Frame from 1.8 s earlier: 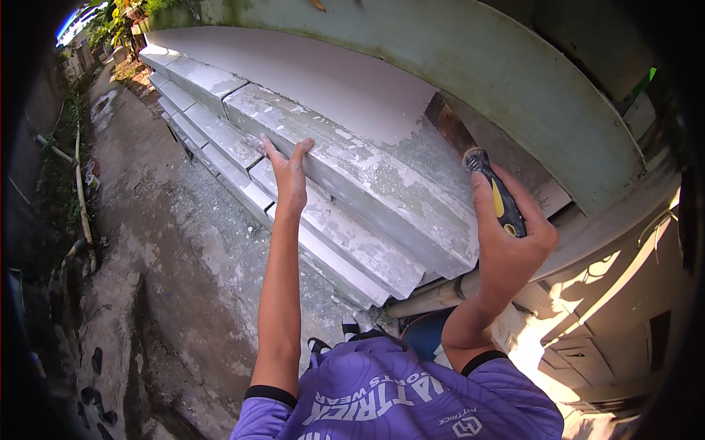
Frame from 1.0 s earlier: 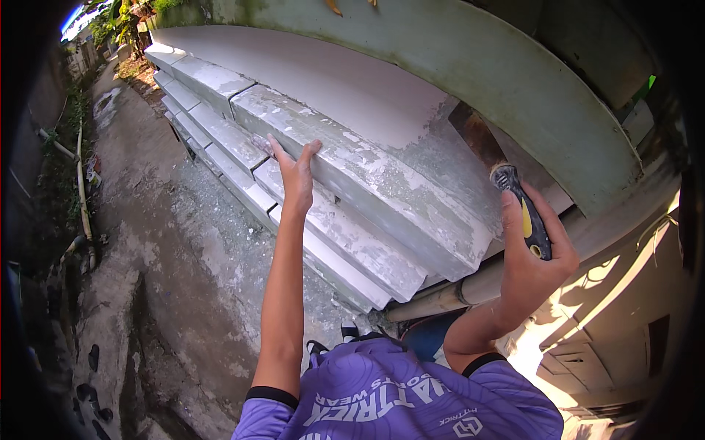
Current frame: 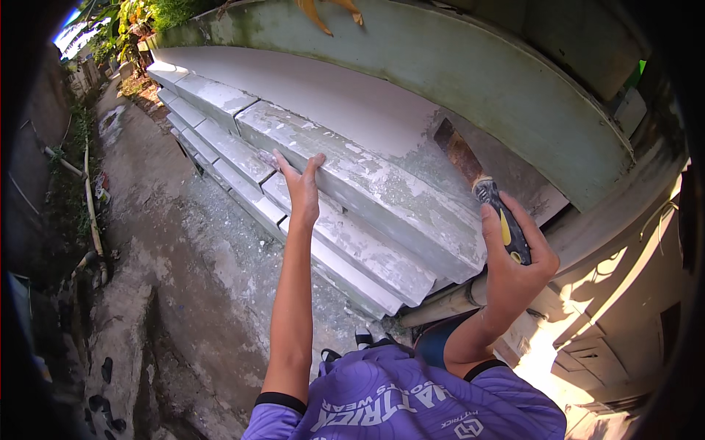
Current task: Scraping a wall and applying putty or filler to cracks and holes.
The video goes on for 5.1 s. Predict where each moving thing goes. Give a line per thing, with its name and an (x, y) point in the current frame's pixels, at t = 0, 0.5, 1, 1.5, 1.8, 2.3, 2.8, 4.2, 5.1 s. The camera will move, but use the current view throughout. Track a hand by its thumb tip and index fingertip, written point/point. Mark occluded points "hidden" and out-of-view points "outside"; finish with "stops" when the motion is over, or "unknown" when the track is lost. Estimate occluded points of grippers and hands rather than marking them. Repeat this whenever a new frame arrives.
rusty scraper with black and yellow handle: (484, 187) (451, 173) (468, 184) (374, 217) (301, 254) (259, 270) (250, 207) (415, 271) (451, 165)
folded reddish sandpaper: (269, 158) (266, 158) (266, 158) (256, 270) (250, 349) (198, 323) (191, 258) (218, 113) (245, 108)
left hand: (321, 156)/(277, 154) (318, 156)/(275, 153) (318, 155)/(278, 153) (280, 276)/(258, 265) (269, 356)/(254, 346) (222, 328)/(204, 320) (210, 275)/(200, 260) (237, 147)/(235, 128) (254, 134)/(257, 128)
right hand: (490, 208)/(504, 198) (458, 198)/(471, 184) (473, 203)/(487, 194) (393, 253)/(391, 226) (322, 273)/(310, 259) (262, 290)/(265, 273) (248, 220)/(243, 217) (402, 295)/(437, 319) (519, 162)/(522, 196)

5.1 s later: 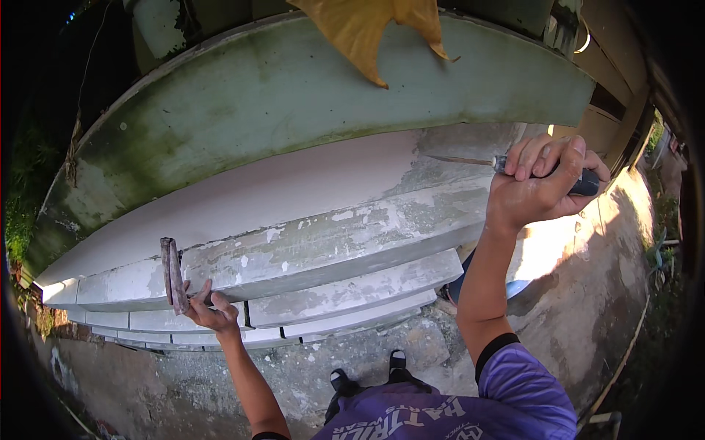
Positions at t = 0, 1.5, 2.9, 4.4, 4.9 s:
rusty scraper with black and yellow handle: (502, 164) (493, 177) (459, 163) (432, 272) (319, 286)
right hand: (569, 138)/(572, 155) (549, 147)/(552, 165) (503, 125)/(501, 146) (427, 305)/(449, 280) (348, 340)/(333, 328)

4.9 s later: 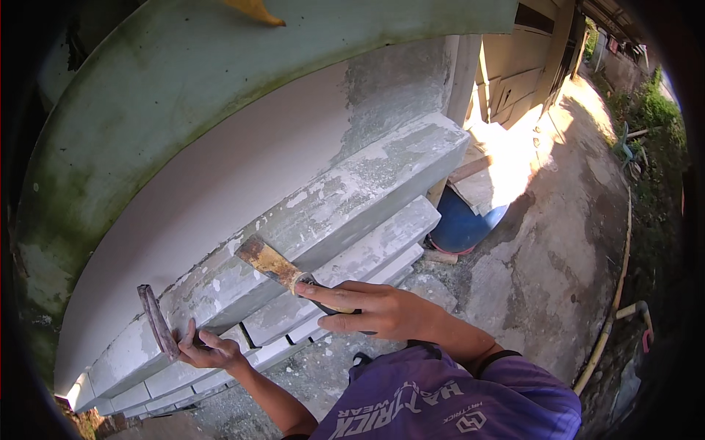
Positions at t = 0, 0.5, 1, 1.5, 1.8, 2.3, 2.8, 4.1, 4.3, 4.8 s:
rusty scraper with black and yellow handle: (300, 282) (433, 183) (401, 212) (428, 190) (512, 155) (337, 244) (489, 146) (465, 151) (479, 154) (468, 173)
right hand: (351, 326)/(330, 320) (457, 230)/(449, 220) (415, 268)/(410, 251) (441, 223)/(433, 210) (514, 164)/(514, 152) (360, 282)/(346, 258) (494, 164)/(495, 150) (480, 165)/(483, 157) (492, 172)/(496, 164) (490, 195)/(491, 185)

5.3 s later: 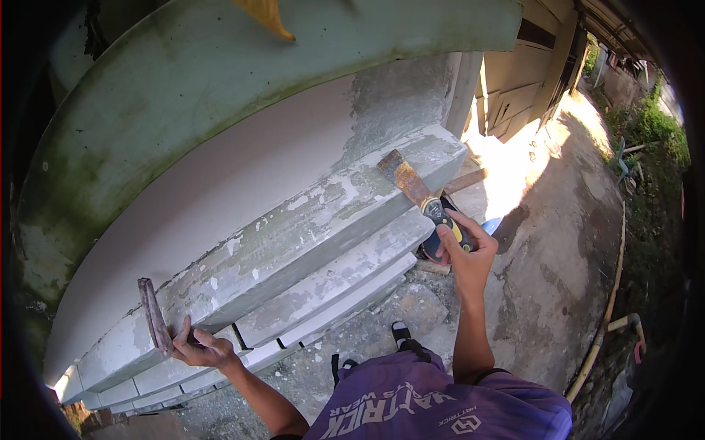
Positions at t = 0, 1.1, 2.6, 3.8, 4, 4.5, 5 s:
rusty scraper with black and yellow handle: (431, 206) (424, 102) (419, 106) (368, 246) (374, 228) (345, 261) (482, 171)
right hand: (439, 230)/(444, 217) (485, 84)/(517, 78) (463, 65)/(483, 66) (385, 297)/(400, 272) (390, 282)/(395, 236) (370, 296)/(357, 289) (484, 193)/(480, 177)

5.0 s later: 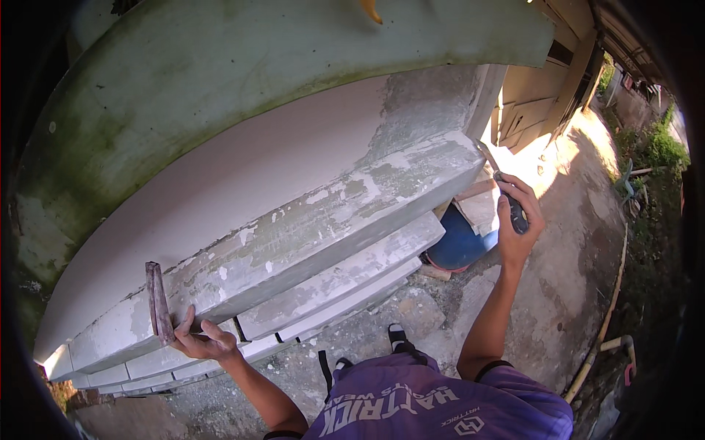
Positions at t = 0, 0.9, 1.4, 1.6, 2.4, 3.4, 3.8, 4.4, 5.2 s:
rusty scraper with black and yellow handle: (500, 181) (477, 222) (495, 207) (453, 215) (478, 201) (467, 97) (456, 109) (458, 115) (449, 115)
folded reddish sandpaper: (159, 301) (156, 304) (155, 302) (154, 301) (181, 281) (191, 283) (192, 281) stops
left hand: (200, 321)/(185, 309) (197, 322)/(182, 310) (195, 321)/(182, 309) (192, 321)/(180, 308) (228, 306)/(212, 285) (232, 304)/(214, 286) (231, 304)/(215, 286) (234, 305)/(216, 285) (239, 304)/(222, 282)
right hand: (500, 203)/(497, 187) (489, 248)/(494, 228) (499, 236)/(506, 220) (474, 238)/(479, 221) (501, 216)/(502, 204) (501, 80)/(508, 79) (502, 93)/(507, 92) (506, 98)/(504, 100) (496, 99)/(489, 99)

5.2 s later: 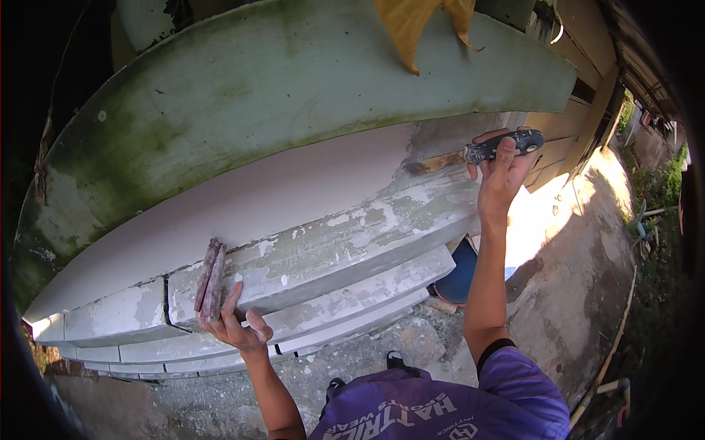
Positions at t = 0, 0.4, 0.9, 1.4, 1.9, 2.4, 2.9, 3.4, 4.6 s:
rusty scraper with black and yellow handle: (473, 154) (475, 164) (470, 165) (465, 163) (467, 164) (459, 147) (439, 160) (454, 173) (522, 254)
right hand: (517, 141)/(511, 141) (510, 152)/(506, 149) (502, 156)/(498, 149) (491, 153)/(494, 139) (504, 161)/(502, 142) (503, 131)/(495, 127) (481, 145)/(480, 133) (483, 174)/(486, 158) (520, 276)/(524, 275)

